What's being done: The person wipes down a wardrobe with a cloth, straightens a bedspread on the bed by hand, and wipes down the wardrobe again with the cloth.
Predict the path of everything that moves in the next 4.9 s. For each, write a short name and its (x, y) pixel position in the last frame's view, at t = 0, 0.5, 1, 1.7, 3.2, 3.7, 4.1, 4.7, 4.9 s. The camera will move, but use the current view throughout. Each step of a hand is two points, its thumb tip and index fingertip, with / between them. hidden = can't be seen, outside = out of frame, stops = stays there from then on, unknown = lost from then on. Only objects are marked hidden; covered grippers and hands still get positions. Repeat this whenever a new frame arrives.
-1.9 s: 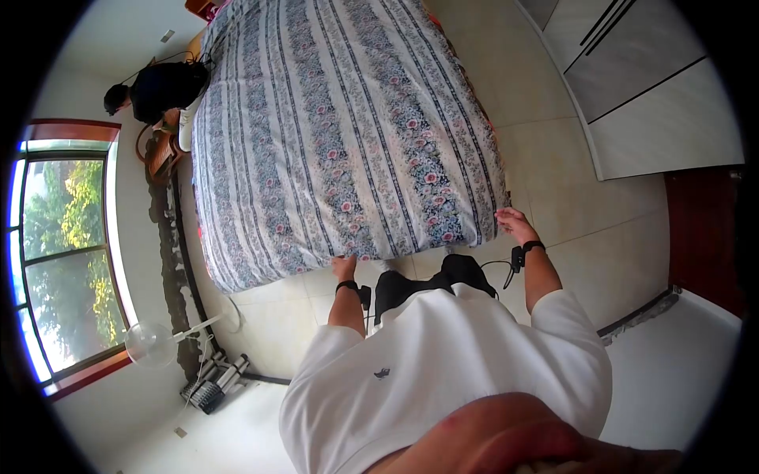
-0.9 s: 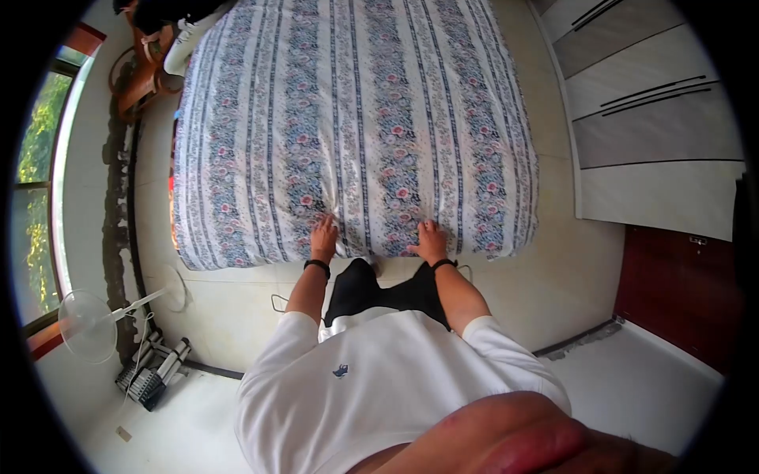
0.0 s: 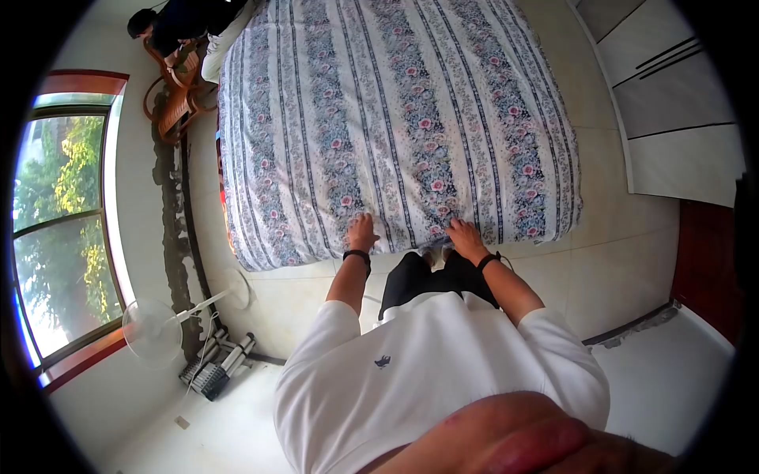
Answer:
floral striped bedspread: (385, 124) (380, 144) (377, 142) (379, 132) (397, 173) (380, 198) (341, 182) (320, 129) (313, 126)
left hand: (379, 236)/(368, 213) (380, 233)/(379, 230) (379, 238)/(373, 237) (376, 242)/(371, 241) (385, 218)/(379, 214) (369, 245)/(367, 245) (294, 249)/(289, 250) (269, 236)/(266, 232) (263, 234)/(263, 238)
right hand: (455, 231)/(451, 226) (450, 217)/(445, 209) (450, 220)/(450, 218) (451, 223)/(450, 224) (483, 216)/(488, 219) (461, 254)/(466, 246) (386, 242)/(391, 221) (342, 237)/(344, 219) (339, 232)/(343, 217)

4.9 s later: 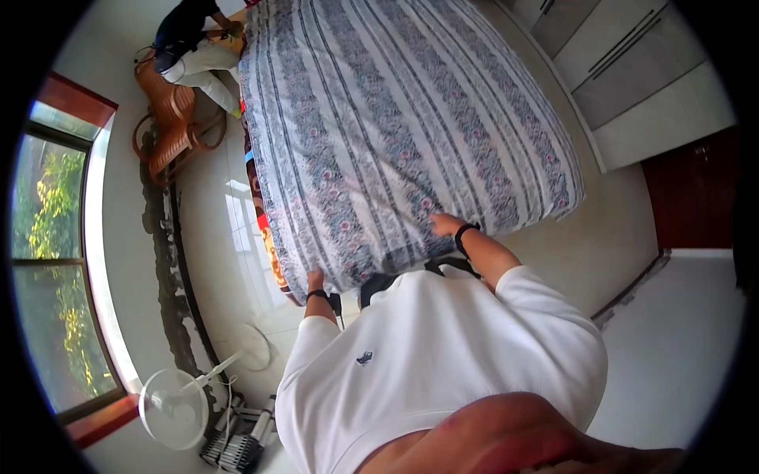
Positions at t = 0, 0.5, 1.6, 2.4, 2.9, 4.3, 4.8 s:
floral striped bedspread: (385, 136) (339, 156) (360, 201) (346, 199) (343, 209) (452, 168) (452, 168)
left hand: (318, 261)/(315, 267) (303, 271)/(282, 276) (280, 289)/(283, 290) (278, 293)/(281, 297) (283, 276)/(286, 274) (534, 161)/(525, 175) unknown
right hand: (434, 227)/(430, 215) (366, 257)/(366, 244) (358, 264)/(356, 261) (359, 274)/(355, 268) (357, 282)/(356, 280) (469, 212)/(465, 194) (554, 121)/(527, 98)

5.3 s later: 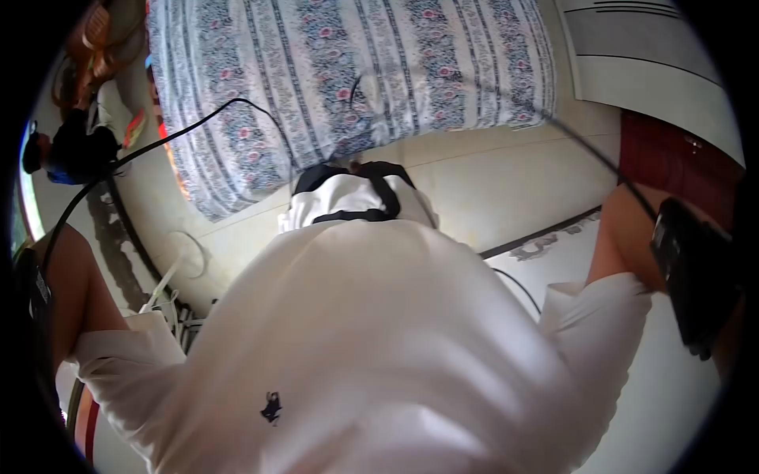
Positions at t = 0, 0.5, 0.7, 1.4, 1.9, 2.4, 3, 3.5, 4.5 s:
floral striped bedspread: (344, 77) (344, 77) (344, 77) (344, 77) outside outside outside outside outside

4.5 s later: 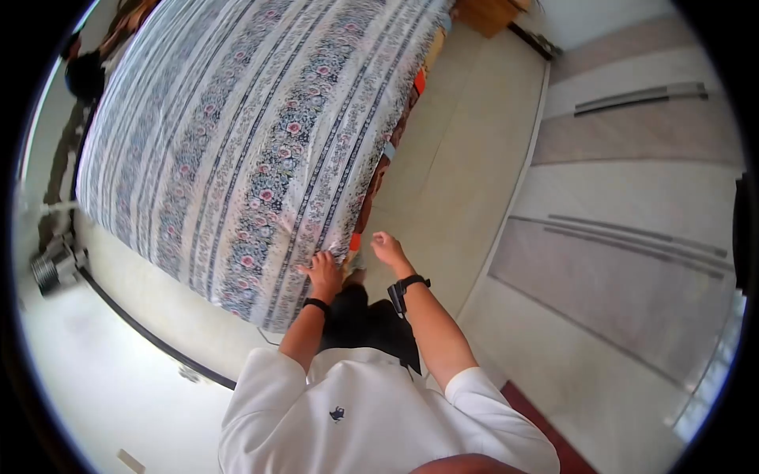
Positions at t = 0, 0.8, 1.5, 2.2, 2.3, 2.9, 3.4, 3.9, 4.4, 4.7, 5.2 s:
floral striped bedspread: (243, 130) (264, 98) (272, 106) (267, 89) (265, 88) (284, 54) (326, 6) outside outside outside outside
left hand: (341, 266)/(326, 250) (335, 274)/(321, 273) (327, 279)/(328, 282) (330, 280)/(331, 284) (326, 279)/(329, 283) (354, 182)/(345, 178) (418, 69)/(386, 72) (414, 52)/(402, 57) (409, 26)/(404, 26) outside/(415, 0) outside
right hand: (370, 240)/(374, 231) (397, 130)/(406, 119) (384, 116)/(386, 118) (393, 126)/(399, 129) (394, 130)/(400, 132) (401, 91)/(407, 80) (447, 48)/(436, 44) (444, 20)/(437, 22) outside outside outside

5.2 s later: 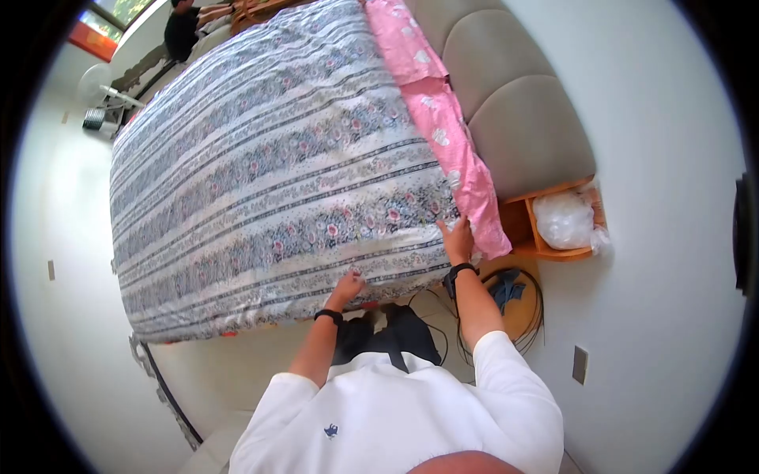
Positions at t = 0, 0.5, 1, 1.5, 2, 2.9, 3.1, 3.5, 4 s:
left hand: (364, 279)/(359, 271) (332, 293)/(330, 299) (331, 313)/(332, 318) (332, 310)/(339, 314) (342, 312)/(343, 315) (363, 303)/(362, 304) (353, 261)/(347, 261) (395, 217)/(373, 209) (353, 165)/(348, 173)
right hand: (438, 220)/(462, 212) (451, 256)/(467, 251) (472, 280)/(471, 279) (474, 277)/(475, 279) (474, 273)/(472, 275) (485, 266)/(486, 269) (464, 217)/(466, 216) (429, 122)/(439, 106) (411, 102)/(417, 90)

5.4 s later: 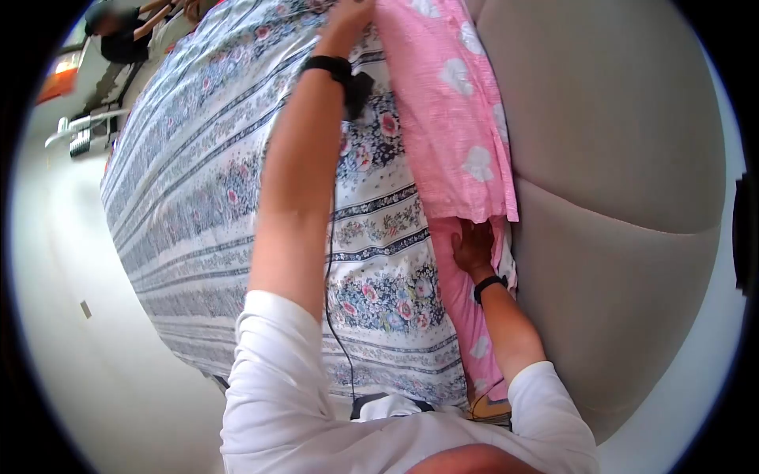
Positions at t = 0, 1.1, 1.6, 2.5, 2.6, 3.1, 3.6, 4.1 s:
floral striped bedspread: (231, 207) (252, 190) (283, 231) (283, 231) (283, 231) (274, 408) (291, 427) (285, 429)
left hand: outside (364, 133)/(329, 114) (438, 226)/(428, 190) (377, 393)/(371, 378) (369, 406)/(365, 394) (377, 423)/(369, 407) (433, 432)/(432, 414) (439, 427)/(416, 398)
right hand: (453, 232)/(462, 211) (455, 232)/(464, 210) (455, 228)/(462, 209) (432, 411)/(462, 394) (447, 409)/(472, 393) (436, 429)/(441, 414) (437, 428)/(437, 421) (417, 444)/(421, 434)

